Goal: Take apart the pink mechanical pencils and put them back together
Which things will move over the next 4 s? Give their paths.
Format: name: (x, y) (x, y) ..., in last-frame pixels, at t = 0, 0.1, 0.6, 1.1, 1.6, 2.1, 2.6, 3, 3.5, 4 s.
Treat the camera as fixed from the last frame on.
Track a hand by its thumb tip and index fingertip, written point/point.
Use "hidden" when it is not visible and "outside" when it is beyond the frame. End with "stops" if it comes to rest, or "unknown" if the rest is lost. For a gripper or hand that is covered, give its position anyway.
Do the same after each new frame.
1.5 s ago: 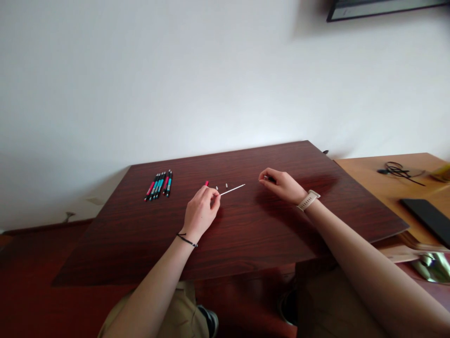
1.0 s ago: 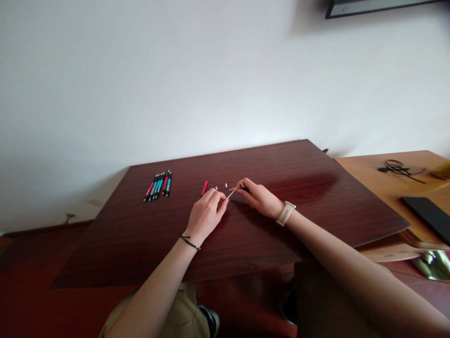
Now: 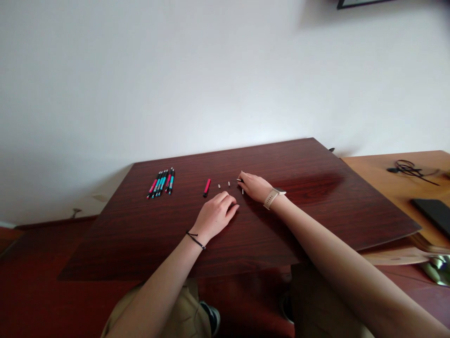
right hand: (239, 183)/(240, 183) (239, 183)/(240, 183) (242, 178)/(242, 179) (259, 175)/(259, 174) (255, 179)/(252, 177) (256, 175)/(254, 174) (256, 182)/(250, 177) (254, 181)/(254, 178) (257, 175)/(257, 171) (256, 181)/(256, 174)

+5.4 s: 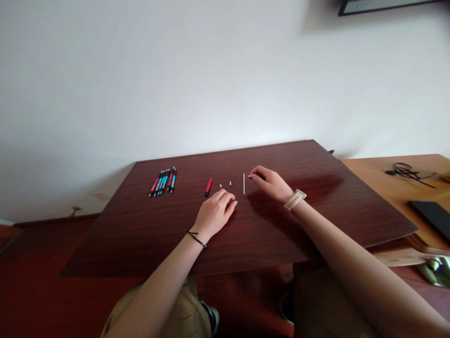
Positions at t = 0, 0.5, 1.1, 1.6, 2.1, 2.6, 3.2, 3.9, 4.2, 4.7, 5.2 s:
black pencil grip section: hidden (238, 194) (237, 194) (249, 187) (273, 172) (267, 179) stops
metal pencil tip cone: (250, 177) (234, 195) hidden hidden hidden hidden hidden hidden hidden hidden hidden
left hand: (235, 202)/(234, 203) (233, 199)/(232, 203) (231, 198)/(229, 205) (232, 200)/(224, 213) (231, 202)/(222, 216) (232, 202)/(224, 215) (233, 203)/(224, 215) (233, 202)/(225, 214) stops
right hand: (251, 175)/(251, 179) (235, 193)/(239, 200) (240, 194)/(238, 188) (248, 190)/(247, 187) (269, 174)/(269, 172) (267, 182)/(264, 178) (266, 184)/(262, 180) (265, 181)/(261, 175) (242, 206)/(234, 200) (238, 210)/(238, 210) (263, 181)/(261, 178)

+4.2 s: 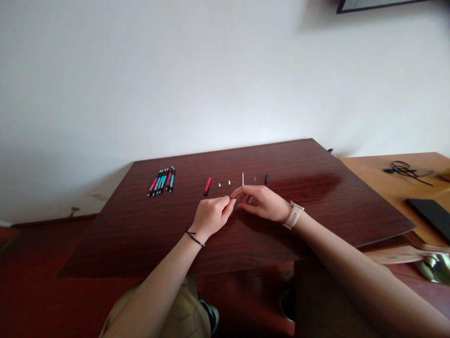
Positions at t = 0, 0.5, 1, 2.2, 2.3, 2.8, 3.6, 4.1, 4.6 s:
left hand: (233, 201)/(226, 212) (237, 205)/(230, 216) (237, 205)/(227, 216) (233, 200)/(232, 200) (234, 201)/(234, 190) (232, 200)/(227, 185) (228, 195)/(227, 184) (220, 191)/(221, 188) (220, 187)/(222, 187)
right hand: (241, 205)/(234, 199) (237, 209)/(238, 209) (262, 180)/(260, 177) (280, 177)/(278, 171) (281, 176)/(280, 169) (251, 187)/(240, 173) (234, 195)/(226, 184) (228, 187)/(223, 181) (230, 184)/(226, 185)

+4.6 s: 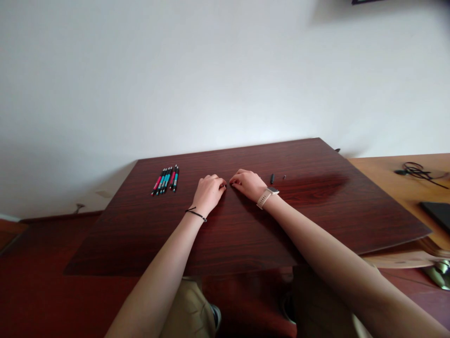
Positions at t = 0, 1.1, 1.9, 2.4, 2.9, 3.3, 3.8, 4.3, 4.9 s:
left hand: (224, 186)/(226, 186) (224, 184)/(225, 185) (213, 190)/(214, 194) (223, 213)/(221, 217) (223, 215)/(222, 219) (224, 214)/(223, 219) (224, 214)/(223, 219) (224, 214)/(223, 219) (228, 194)/(228, 184)
right hand: (234, 183)/(230, 185) (236, 184)/(230, 178) (258, 184)/(253, 181) (266, 213)/(269, 215) (268, 216)/(268, 217) (268, 214)/(268, 216) (267, 214)/(267, 216) (267, 214)/(267, 216) (261, 211)/(262, 212)

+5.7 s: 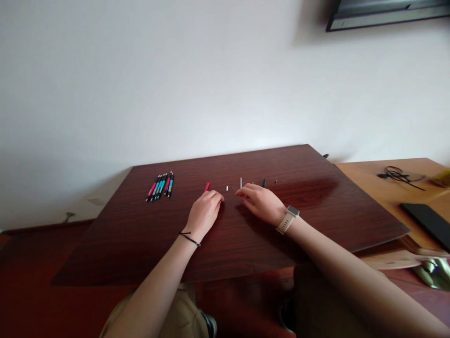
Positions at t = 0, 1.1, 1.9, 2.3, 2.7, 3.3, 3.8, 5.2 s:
pink pencil barrel: (207, 188) (207, 188) (207, 188) (207, 188) (207, 188) (209, 190) (210, 191) (232, 196)
small white plastic clicker part: (227, 188) (231, 200) (232, 204) (232, 204) (233, 202) (235, 198) (244, 188) hidden
left hand: (218, 201)/(224, 202) (223, 199)/(226, 195) (227, 203)/(233, 200) (227, 203)/(234, 201) (230, 206)/(239, 200) (219, 199)/(224, 188) (209, 199)/(214, 197) (228, 203)/(231, 197)
right hand: (243, 197)/(236, 197) (232, 204)/(231, 199) (234, 207)/(232, 194) (234, 207)/(232, 194) (235, 207)/(232, 193) (235, 201)/(234, 194) (244, 189)/(244, 186) (242, 192)/(242, 190)

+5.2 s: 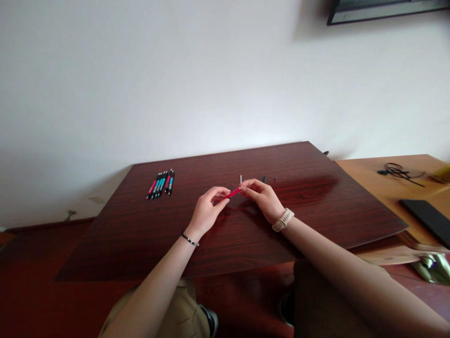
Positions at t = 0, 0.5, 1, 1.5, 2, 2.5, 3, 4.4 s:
pink pencil barrel: (232, 193) (232, 193) (230, 191) (227, 190) (225, 188) (221, 191) (221, 194) (223, 194)
thin white inner tube: (240, 179) (240, 179) (240, 179) (240, 179) (240, 179) (240, 179) (240, 179) (255, 198)
left hand: (228, 200)/(231, 194) (227, 199)/(230, 194) (227, 197)/(228, 192) (226, 196)/(227, 189) (225, 196)/(226, 187) (221, 193)/(218, 179) (224, 195)/(220, 181) (226, 197)/(223, 183)
right hand: (242, 189)/(241, 187) (241, 190)/(240, 187) (238, 196)/(233, 183) (236, 204)/(229, 180) (236, 206)/(229, 179) (238, 202)/(228, 188) (237, 205)/(235, 191) (260, 201)/(257, 198)

